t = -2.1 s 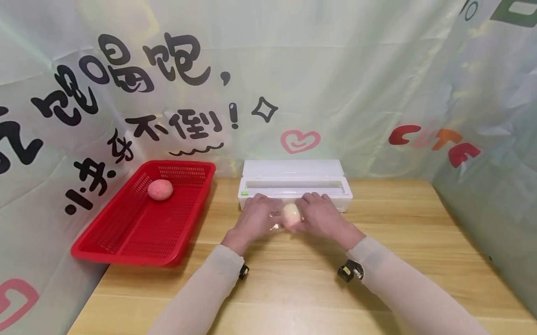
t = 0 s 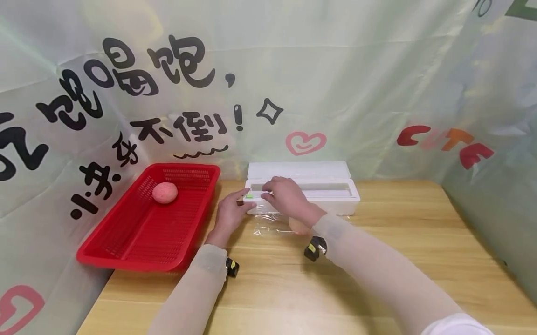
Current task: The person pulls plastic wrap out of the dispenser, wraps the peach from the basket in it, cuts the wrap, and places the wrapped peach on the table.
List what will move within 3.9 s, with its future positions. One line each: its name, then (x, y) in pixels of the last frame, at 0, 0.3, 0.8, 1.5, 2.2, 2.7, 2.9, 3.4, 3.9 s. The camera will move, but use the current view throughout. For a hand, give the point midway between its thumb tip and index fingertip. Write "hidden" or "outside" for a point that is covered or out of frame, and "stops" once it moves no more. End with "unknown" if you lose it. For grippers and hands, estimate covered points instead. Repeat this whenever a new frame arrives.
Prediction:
green slide cutter: (249, 196) (251, 196) (251, 196) (252, 196) (257, 196) (260, 196) (263, 196) (269, 196) (273, 197)
right hand: (266, 194) (254, 196) (252, 195) (257, 197) (261, 196) (265, 197) (267, 197) (271, 197) (275, 197)

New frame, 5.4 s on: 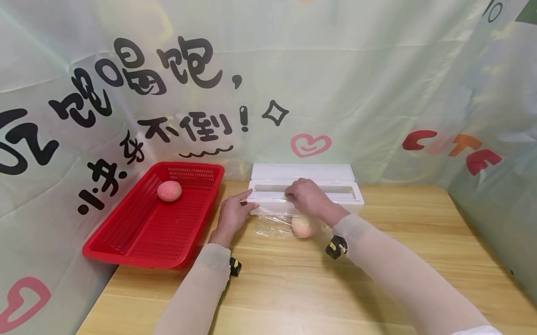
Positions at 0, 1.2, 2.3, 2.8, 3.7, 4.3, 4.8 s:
green slide cutter: (289, 197) (298, 197) (309, 197) (318, 198) (332, 198) (347, 198) (355, 198)
right hand: (290, 198) (300, 198) (311, 198) (320, 199) (334, 199) (348, 200) (356, 202)

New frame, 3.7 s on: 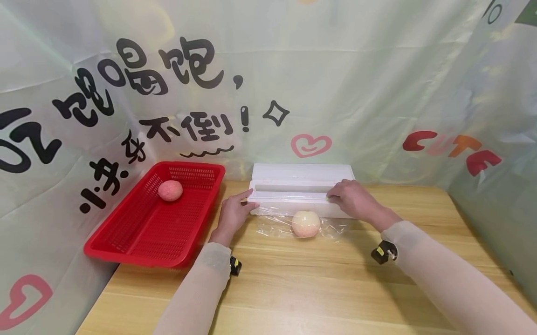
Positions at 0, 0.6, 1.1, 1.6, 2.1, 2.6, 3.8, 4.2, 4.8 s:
pink and cream peach: (305, 224) (305, 224) (305, 224) (305, 224) (305, 224) (304, 222) (302, 251) (298, 246) (294, 241)
clear plastic wrap sheet: (291, 224) (291, 224) (291, 224) (291, 224) (291, 224) (288, 222) (323, 257) (315, 246) (278, 243)
green slide cutter: (332, 198) (347, 198) (355, 198) stops
left hand: (259, 197) (259, 196) (259, 197) (259, 196) (259, 196) (259, 196) (310, 251) (307, 243) (272, 237)
right hand: (334, 199) (348, 200) (356, 202) (360, 202) (358, 200) (312, 227) (308, 252) (310, 224) (300, 242)

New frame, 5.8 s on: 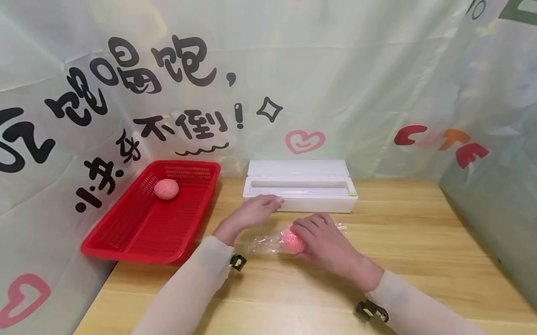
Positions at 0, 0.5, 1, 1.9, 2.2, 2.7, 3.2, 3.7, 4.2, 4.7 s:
pink and cream peach: (293, 239) (294, 239) (279, 223) (278, 226) (281, 229) (284, 213) (297, 218) (302, 220) (301, 224) (301, 227)
clear plastic wrap sheet: (276, 241) (284, 238) (304, 214) (302, 221) (304, 225) (304, 202) (310, 206) (305, 215) (306, 219) (307, 221)
left hand: (286, 204) (309, 224) (292, 225) (291, 228) (294, 230) (297, 214) (312, 218) (307, 220) (304, 223) (307, 226)
right hand: (298, 244) (299, 242) (348, 198) (322, 199) (327, 205) (332, 189) (308, 196) (310, 196) (308, 198) (306, 204)

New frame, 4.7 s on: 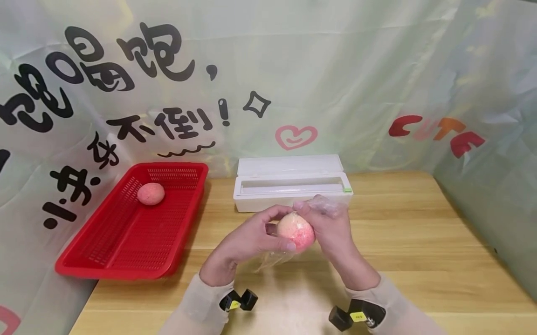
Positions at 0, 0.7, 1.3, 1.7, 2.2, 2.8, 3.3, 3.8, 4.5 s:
pink and cream peach: (295, 233) (294, 240) (296, 246) (296, 243) (302, 216) (300, 222) (296, 227) (289, 225) (287, 224)
clear plastic wrap sheet: (302, 225) (314, 226) (310, 228) (307, 226) (308, 203) (308, 203) (302, 208) (290, 206) (289, 210)
left hand: (302, 231) (297, 241) (296, 247) (297, 241) (299, 218) (313, 221) (304, 210) (297, 209) (293, 205)
right hand: (301, 207) (319, 206) (301, 221) (298, 221) (314, 201) (309, 198) (304, 197) (300, 200) (303, 205)

